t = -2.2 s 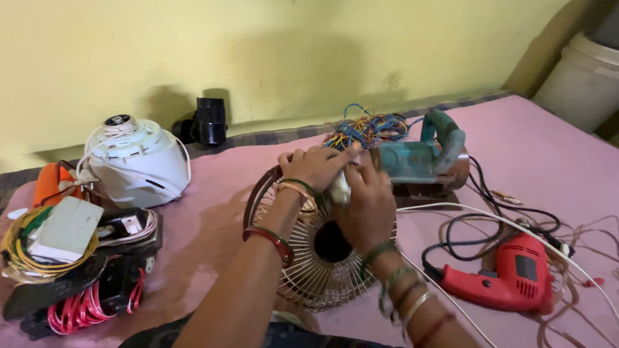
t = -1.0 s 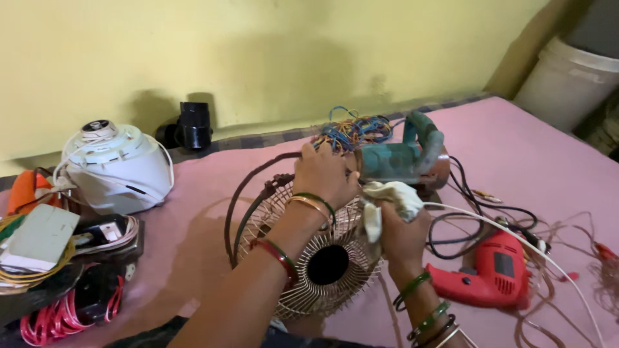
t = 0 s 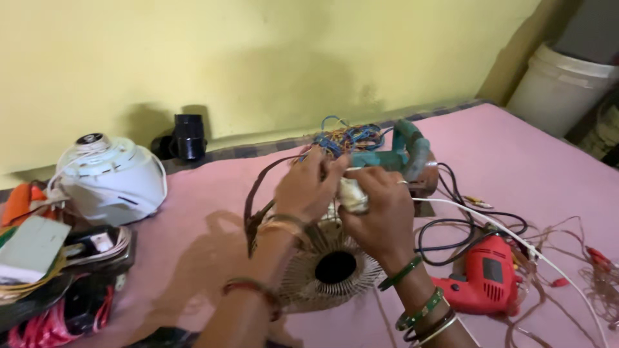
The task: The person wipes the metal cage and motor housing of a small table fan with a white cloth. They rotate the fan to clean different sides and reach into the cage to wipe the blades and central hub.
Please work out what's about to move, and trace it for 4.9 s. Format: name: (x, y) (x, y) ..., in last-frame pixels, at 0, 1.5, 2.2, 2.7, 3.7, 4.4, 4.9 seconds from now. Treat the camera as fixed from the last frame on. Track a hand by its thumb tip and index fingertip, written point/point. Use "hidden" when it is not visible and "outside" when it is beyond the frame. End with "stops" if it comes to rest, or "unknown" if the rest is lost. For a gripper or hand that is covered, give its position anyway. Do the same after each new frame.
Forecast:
small metal cage table fan: (324, 242) (321, 232) (319, 230) (314, 226) (284, 228) (288, 230) (301, 233)
white cloth: (353, 195) (382, 181) (388, 190) (369, 180) (352, 193) (326, 168) (325, 201)
left hand: (344, 162)/(327, 176) (329, 144)/(339, 160) (351, 156)/(332, 168) (350, 151)/(336, 148) (288, 154)/(281, 149) (284, 144)/(285, 145) (324, 144)/(321, 162)
right hand: (344, 198)/(353, 181) (376, 180)/(380, 165) (383, 185)/(380, 180) (362, 183)/(359, 172) (339, 187)/(342, 177) (318, 164)/(328, 153) (316, 208)/(321, 188)

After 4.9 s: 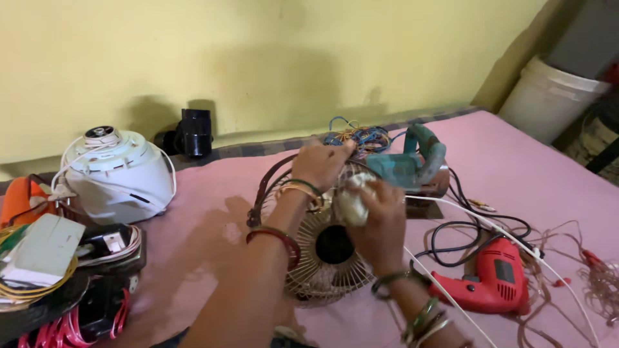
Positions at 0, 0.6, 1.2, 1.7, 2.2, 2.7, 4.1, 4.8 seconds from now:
small metal cage table fan: (324, 230) (325, 228) (326, 228) (322, 224) (318, 226) (313, 230) (308, 233) (315, 231)
white cloth: (354, 198) (339, 198) (348, 161) (394, 186) (374, 173) (319, 153) (376, 193) (387, 204)
left hand: (350, 143)/(343, 161) (352, 152)/(347, 158) (346, 136)/(343, 162) (320, 130)/(310, 174) (308, 147)/(311, 146) (302, 134)/(301, 158) (338, 168)/(304, 141) (367, 181)/(355, 172)
right hand: (344, 205)/(351, 186) (333, 203)/(337, 188) (331, 165)/(339, 148) (383, 183)/(381, 175) (368, 176)/(363, 170) (310, 156)/(315, 144) (371, 193)/(367, 184) (388, 202)/(391, 189)

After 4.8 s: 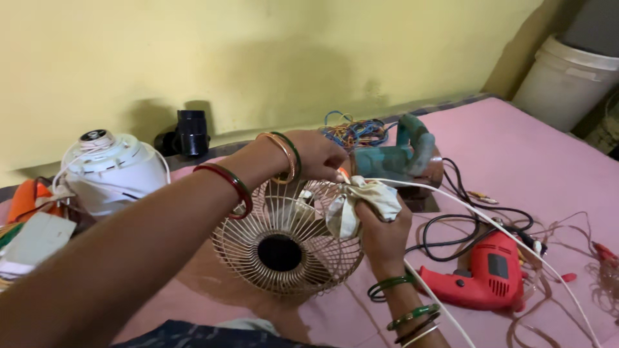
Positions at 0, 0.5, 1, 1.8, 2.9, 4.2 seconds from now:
small metal cage table fan: (288, 232) (329, 223) (316, 220) (322, 223) (328, 215) (329, 207)
white cloth: (360, 203) (374, 164) (325, 166) (342, 163) (371, 151) (397, 167)
left hand: (340, 181)/(331, 172) (342, 157)/(334, 156) (305, 135)/(310, 153) (317, 144)/(318, 151) (341, 144)/(338, 143) (339, 136)/(337, 140)
right hand: (360, 201)/(363, 188) (373, 164)/(378, 148) (321, 172)/(327, 143) (333, 172)/(337, 144) (363, 154)/(367, 140) (391, 160)/(399, 150)

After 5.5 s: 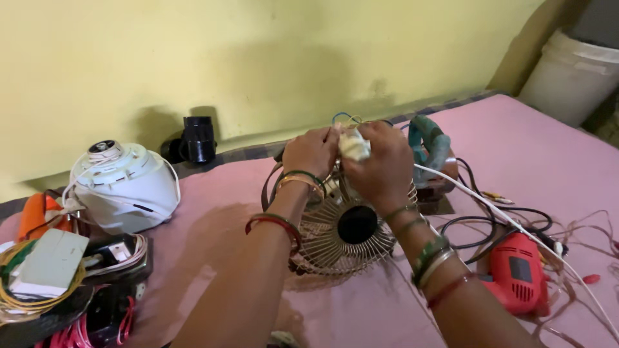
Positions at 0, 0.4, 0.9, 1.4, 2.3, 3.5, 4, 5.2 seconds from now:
small metal cage table fan: (340, 206) (332, 209) (329, 203) (338, 216) (331, 217) (329, 209) (327, 204) (332, 211)
white cloth: (353, 146) (352, 204) (350, 176) (328, 145) (320, 137) (399, 172) (352, 184) (334, 133)
left hand: (339, 126)/(334, 140) (332, 131)/(331, 138) (328, 129)/(326, 132) (318, 132)/(320, 159) (301, 126)/(308, 150) (304, 138)/(300, 144) (320, 130)/(318, 133) (318, 142)/(315, 132)
right hand: (345, 150)/(355, 137) (341, 209)/(341, 193) (345, 189)/(349, 168) (330, 148)/(331, 134) (313, 146)/(316, 130) (394, 163)/(413, 133) (341, 196)/(345, 170) (330, 151)/(334, 128)

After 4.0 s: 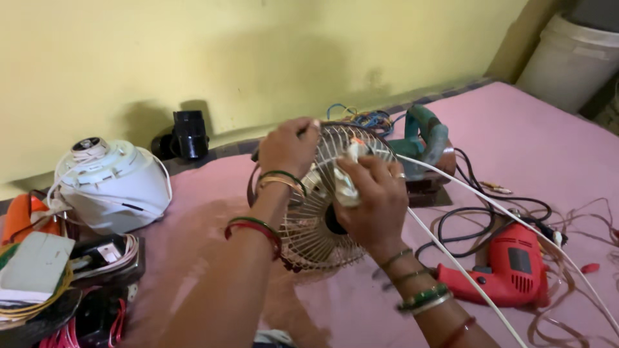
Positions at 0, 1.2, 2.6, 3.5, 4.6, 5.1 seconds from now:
small metal cage table fan: (324, 198) (329, 206) (295, 200) (315, 204) (324, 227) (301, 204)
white cloth: (348, 177) (330, 126) (332, 132) (355, 177) (368, 182) (294, 186)
left hand: (315, 122)/(314, 126) (314, 135)/(310, 125) (302, 138)/(292, 120) (340, 158)/(322, 127) (348, 175)/(317, 144) (278, 132)/(281, 129)
right hand: (338, 190)/(341, 163) (325, 144)/(329, 121) (326, 135)/(335, 116) (345, 191)/(346, 170) (352, 195)/(368, 169) (284, 208)/(286, 170)

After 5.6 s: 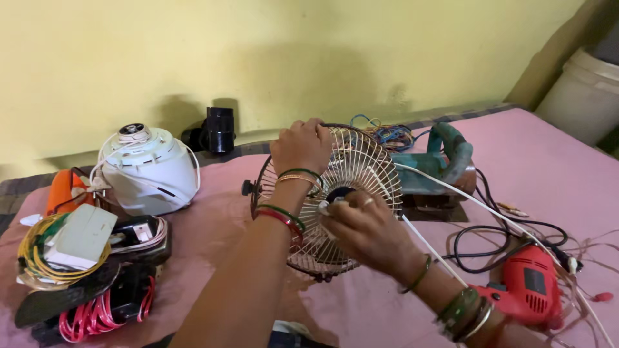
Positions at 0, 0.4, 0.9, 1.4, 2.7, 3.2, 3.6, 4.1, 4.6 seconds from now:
white cloth: (331, 211) (355, 195) (361, 221) (353, 211) (354, 137) (383, 143) (359, 132) (371, 163) (350, 165)
left hand: (321, 128)/(317, 125) (321, 131)/(317, 131) (316, 128)/(311, 125) (317, 133)/(314, 133) (329, 122)/(320, 137) (314, 123)/(315, 141) (324, 122)/(322, 132) (331, 121)/(327, 144) (333, 118)/(324, 138)
right hand: (332, 228)/(322, 215) (354, 206)/(348, 193) (360, 223)/(365, 207) (352, 216)/(350, 194) (342, 135)/(346, 127) (371, 149)/(372, 134) (348, 142)/(347, 130) (361, 166)/(363, 146) (339, 178)/(346, 156)

